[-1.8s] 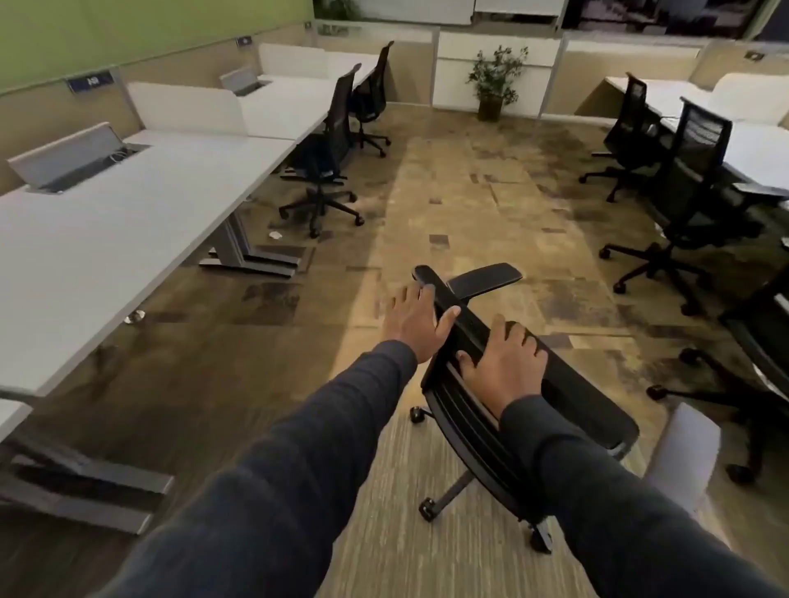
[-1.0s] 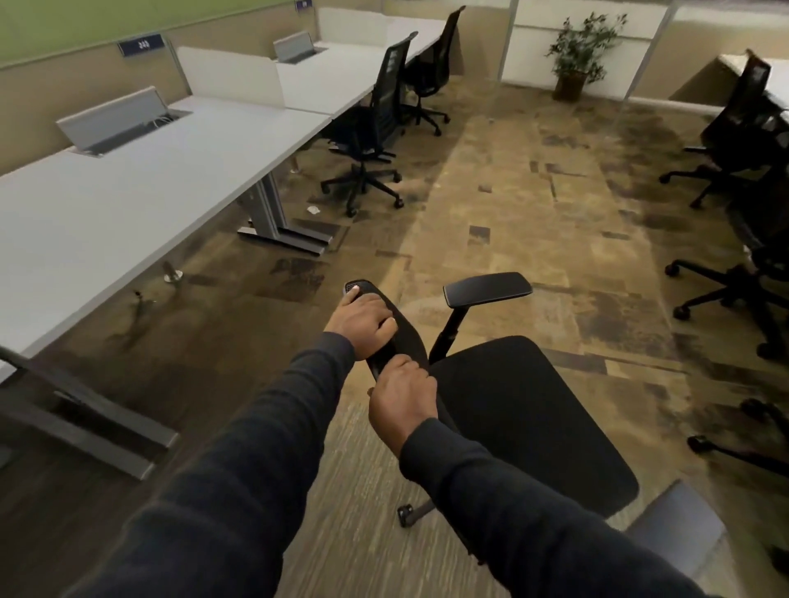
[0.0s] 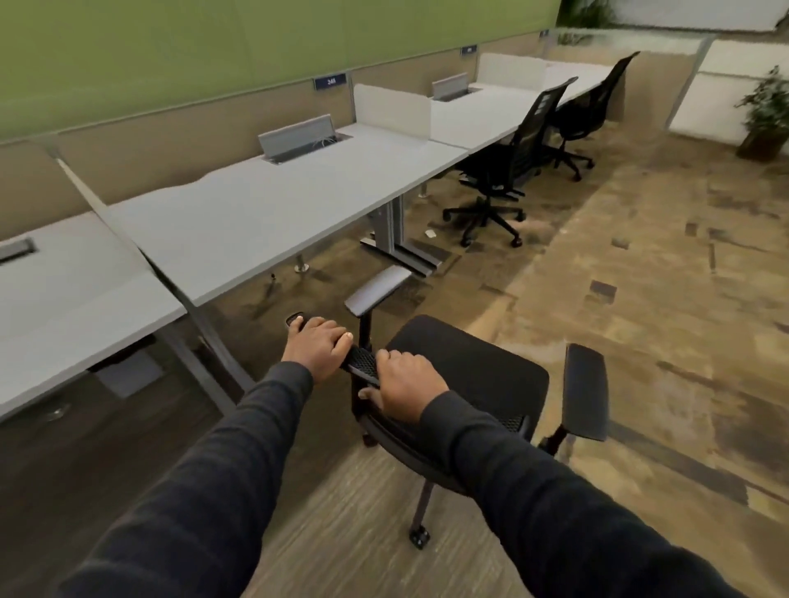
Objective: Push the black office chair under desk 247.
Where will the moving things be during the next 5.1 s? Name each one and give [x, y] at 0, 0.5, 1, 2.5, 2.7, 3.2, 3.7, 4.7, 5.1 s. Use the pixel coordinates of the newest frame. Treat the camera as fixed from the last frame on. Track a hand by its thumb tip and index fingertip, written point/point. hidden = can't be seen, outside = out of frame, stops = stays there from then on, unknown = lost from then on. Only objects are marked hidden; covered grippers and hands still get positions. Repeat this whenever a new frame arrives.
black office chair: [454, 392] [349, 358] [288, 308] [292, 240] [281, 250] outside stops
left hand: [346, 334]/[346, 344] [288, 318]/[274, 335] [277, 274]/[258, 296] [267, 222]/[252, 241] [249, 235]/[229, 239] [75, 366]/[29, 372] outside unknown
right hand: [359, 385]/[383, 361] [324, 333]/[358, 319] [314, 259]/[339, 267] [291, 201]/[307, 212] [259, 221]/[268, 224] [99, 339]/[114, 326] outside unknown

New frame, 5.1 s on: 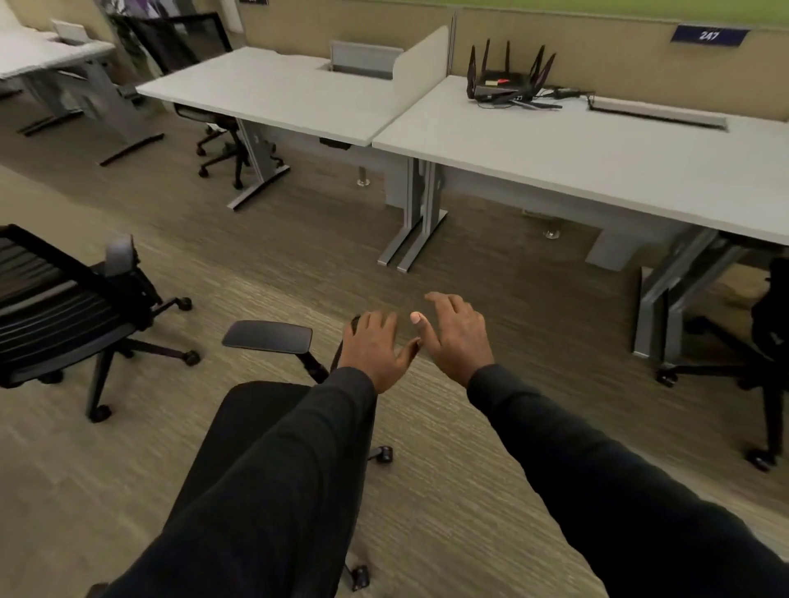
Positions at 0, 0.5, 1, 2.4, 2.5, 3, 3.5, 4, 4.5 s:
black office chair: [277, 450] [284, 465] [306, 456] [409, 397] [417, 388] [459, 333] [475, 287] [477, 244] [478, 231]
left hand: [416, 339]/[394, 317] [381, 403]/[349, 367] [382, 476]/[358, 418] [408, 442]/[454, 396] [404, 416]/[453, 378] [449, 314]/[435, 300] [472, 240]/[455, 231] [468, 184]/[457, 177] [470, 168]/[464, 155]
right hand: [417, 314]/[429, 297] [367, 381]/[379, 354] [329, 409]/[341, 407] [468, 397]/[481, 402] [479, 379]/[492, 389] [509, 295]/[525, 311] [520, 230]/[535, 248] [512, 177]/[522, 195] [512, 159]/[522, 176]

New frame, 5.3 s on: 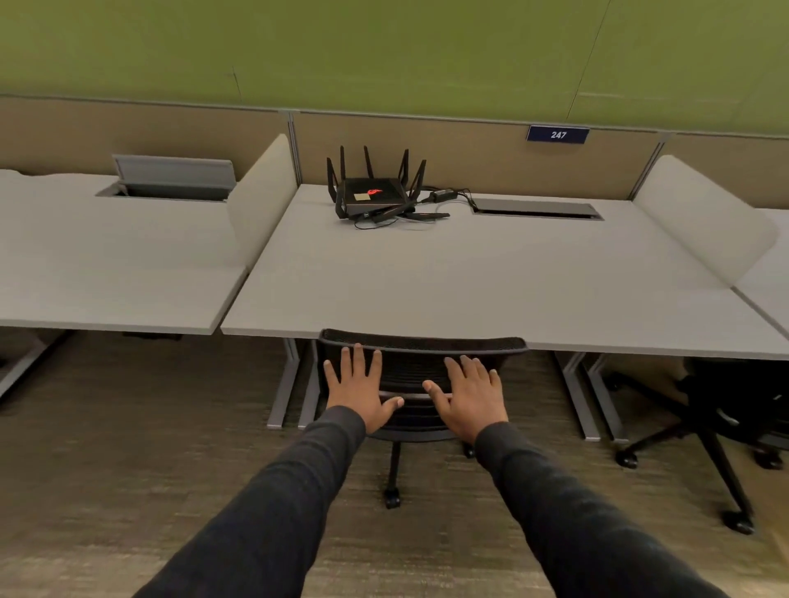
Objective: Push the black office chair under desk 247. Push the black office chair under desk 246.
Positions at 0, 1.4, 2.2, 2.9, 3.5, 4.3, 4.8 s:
left hand: [401, 396]/[374, 348] outside unknown
right hand: [429, 381]/[449, 358] outside unknown

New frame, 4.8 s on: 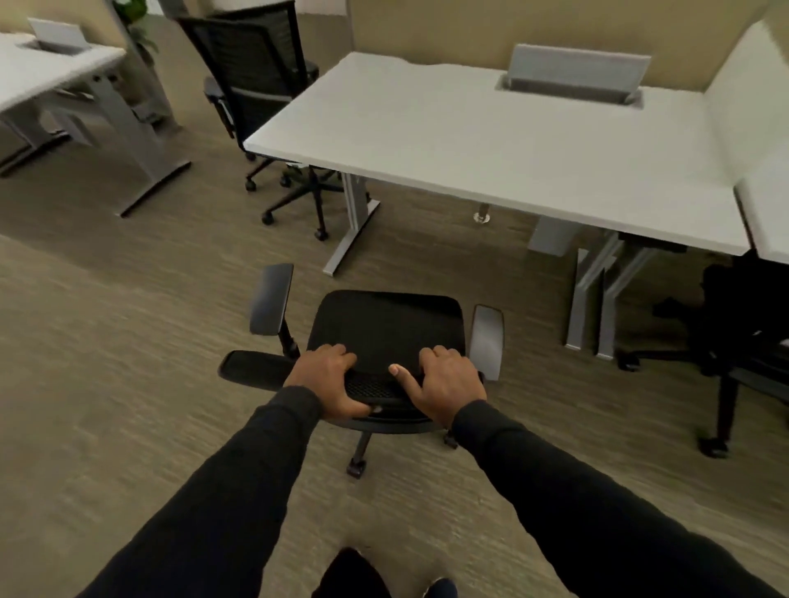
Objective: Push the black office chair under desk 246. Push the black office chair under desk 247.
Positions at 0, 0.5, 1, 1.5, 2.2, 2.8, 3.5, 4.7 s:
black office chair: [385, 364] [413, 294] [435, 267] [449, 265] [448, 271] [462, 273] [467, 275] [507, 269]
left hand: [377, 408]/[351, 373] [400, 283]/[383, 263] [431, 219]/[417, 207] [466, 190]/[459, 176] [415, 188]/[405, 185] [429, 185]/[414, 184] [475, 194]/[473, 190] outside
right hand: [394, 366]/[426, 373] [421, 253]/[443, 269] [449, 194]/[469, 210] [482, 177]/[505, 179] [496, 188]/[521, 205] [521, 191]/[535, 203] [542, 197]/[568, 207] outside

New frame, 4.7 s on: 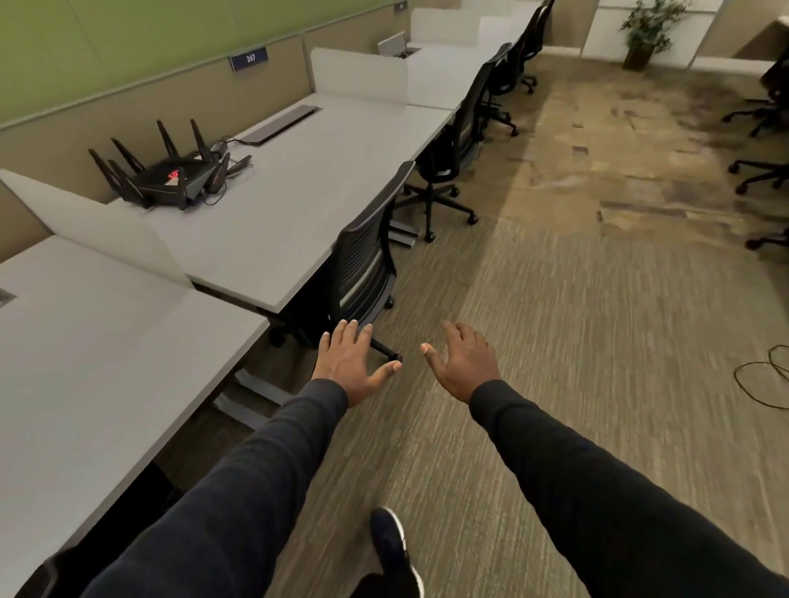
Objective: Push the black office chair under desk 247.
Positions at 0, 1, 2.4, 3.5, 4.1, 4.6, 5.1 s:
black office chair: [357, 271] [371, 264] [376, 274] [398, 251] [392, 249] stops
left hand: [398, 361]/[367, 322] [387, 209]/[360, 206] [385, 217]/[374, 214] [427, 186]/[418, 183] [415, 178]/[406, 175] [415, 180]/[401, 177] [440, 135]/[423, 145]
right hand: [426, 345]/[446, 323] [407, 201]/[415, 191] [401, 168]/[409, 166] [434, 143]/[441, 143] [423, 138]/[430, 138] [423, 140]/[430, 139] [442, 124]/[445, 129]

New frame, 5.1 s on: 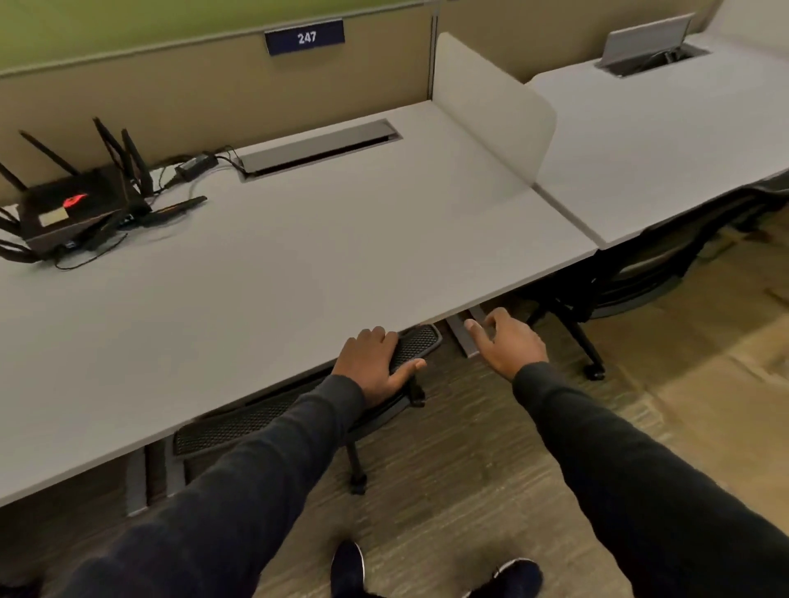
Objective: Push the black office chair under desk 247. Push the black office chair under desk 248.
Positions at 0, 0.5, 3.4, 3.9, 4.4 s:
black office chair: [647, 265] [647, 265] outside outside outside
black office chair: [333, 409] [275, 416] stops
left hand: [421, 360]/[395, 346] [633, 317]/[589, 304] unknown
right hand: [469, 320]/[488, 324] [660, 294]/[668, 298] outside outside outside

